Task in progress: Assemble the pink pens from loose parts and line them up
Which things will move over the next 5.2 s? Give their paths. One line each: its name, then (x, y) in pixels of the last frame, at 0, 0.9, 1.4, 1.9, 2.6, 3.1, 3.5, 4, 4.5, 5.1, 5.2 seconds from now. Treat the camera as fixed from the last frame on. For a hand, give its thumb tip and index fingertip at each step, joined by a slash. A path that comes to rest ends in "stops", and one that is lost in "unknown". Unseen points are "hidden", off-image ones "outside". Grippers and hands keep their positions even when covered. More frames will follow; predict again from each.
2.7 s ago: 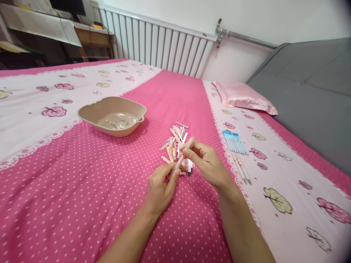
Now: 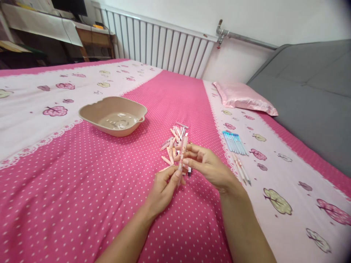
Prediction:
pink pen: (182, 158) (180, 161) (181, 162) (181, 163) (180, 163) (181, 165) (179, 164) (179, 166) stops
left hand: (181, 171)/(184, 184) (180, 171)/(183, 184) (181, 170)/(188, 174) (181, 171)/(184, 182) (181, 171)/(188, 175) (181, 171)/(183, 185) (180, 170)/(186, 176) (181, 172)/(183, 185) (185, 175)/(179, 183) (177, 169)/(188, 177) (178, 170)/(189, 179)
right hand: (182, 161)/(176, 150) (180, 159)/(176, 146) (180, 160)/(178, 148) (176, 161)/(178, 148) (179, 161)/(176, 148) (175, 163)/(176, 149) (179, 160)/(174, 149) (176, 163)/(176, 149) (175, 164)/(174, 151) (177, 162)/(171, 149) (177, 162)/(170, 150)

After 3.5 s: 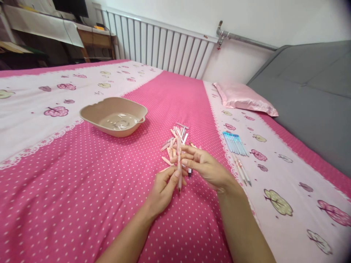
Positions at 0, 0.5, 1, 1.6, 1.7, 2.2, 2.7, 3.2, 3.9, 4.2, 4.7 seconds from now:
left hand: (180, 171)/(186, 176) (182, 172)/(184, 186) (185, 175)/(179, 183) (178, 170)/(188, 178) (178, 170)/(189, 179) (179, 171)/(187, 179) (181, 172)/(183, 185) (186, 175)/(179, 181) (186, 176)/(177, 177) (175, 164)/(184, 173) (180, 171)/(184, 167)
right hand: (179, 161)/(174, 149) (176, 163)/(176, 149) (175, 165)/(175, 152) (178, 162)/(171, 150) (178, 163)/(171, 150) (177, 164)/(171, 150) (173, 166)/(171, 151) (171, 167)/(169, 153) (170, 168)/(168, 154) (176, 158)/(169, 147) (174, 164)/(169, 150)

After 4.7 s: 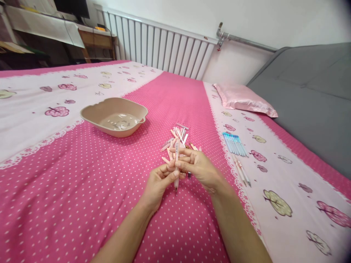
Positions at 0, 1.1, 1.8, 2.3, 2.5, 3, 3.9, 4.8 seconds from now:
pink pen: (177, 165) (167, 155) (227, 155) (263, 171) (254, 167) (249, 170) stops
left hand: (181, 172)/(184, 167) (165, 158)/(159, 150) (160, 169)/(159, 168) (161, 188)/(157, 190) stops
right hand: (174, 164)/(169, 150) (170, 174)/(169, 168) (231, 173)/(229, 164) (263, 178)/(263, 179) (254, 174)/(255, 174) (252, 175)/(252, 175) (256, 179)/(250, 173) (254, 178)/(249, 173)

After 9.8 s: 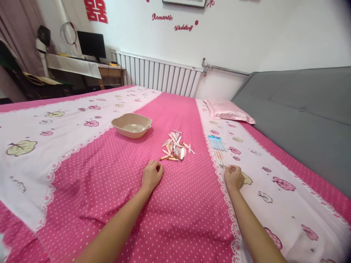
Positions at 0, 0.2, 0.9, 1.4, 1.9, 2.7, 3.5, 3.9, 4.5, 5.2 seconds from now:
white pen refill: (192, 151) (192, 151) (192, 151) (192, 151) (192, 151) (192, 151) (188, 148) (189, 142) (193, 142) (193, 137)
left hand: (161, 165)/(160, 170) (161, 165)/(161, 169) (161, 166)/(161, 169) (161, 166)/(161, 170) (162, 165)/(161, 169) (163, 151)/(163, 153) (165, 158)/(165, 157) (164, 157)/(164, 158) (166, 157)/(166, 156) (167, 155)/(165, 154)
right hand: (229, 168)/(230, 166) (229, 168)/(231, 166) (229, 167)/(231, 166) (229, 167)/(231, 166) (231, 167)/(233, 165) (223, 147)/(229, 144) (190, 152)/(190, 149) (193, 147)/(190, 144) (191, 147)/(192, 143) (189, 144)/(191, 138)

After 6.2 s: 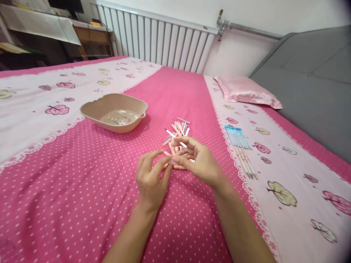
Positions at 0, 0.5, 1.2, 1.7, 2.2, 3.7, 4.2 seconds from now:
pink pen front barrel: (167, 161) (169, 159) (171, 160) (172, 161) (170, 160) (163, 155) (166, 158)
white pen refill: (175, 138) (210, 137) (192, 148) (186, 151) (177, 154) (166, 144) (173, 148)
pink pen rear barrel: hidden hidden hidden hidden hidden (197, 143) (203, 133)
right hand: (172, 159)/(173, 142) (231, 128)/(215, 130) (206, 134)/(195, 139) (200, 138)/(188, 143) (174, 153)/(169, 146) (198, 140)/(187, 136) (199, 134)/(195, 131)

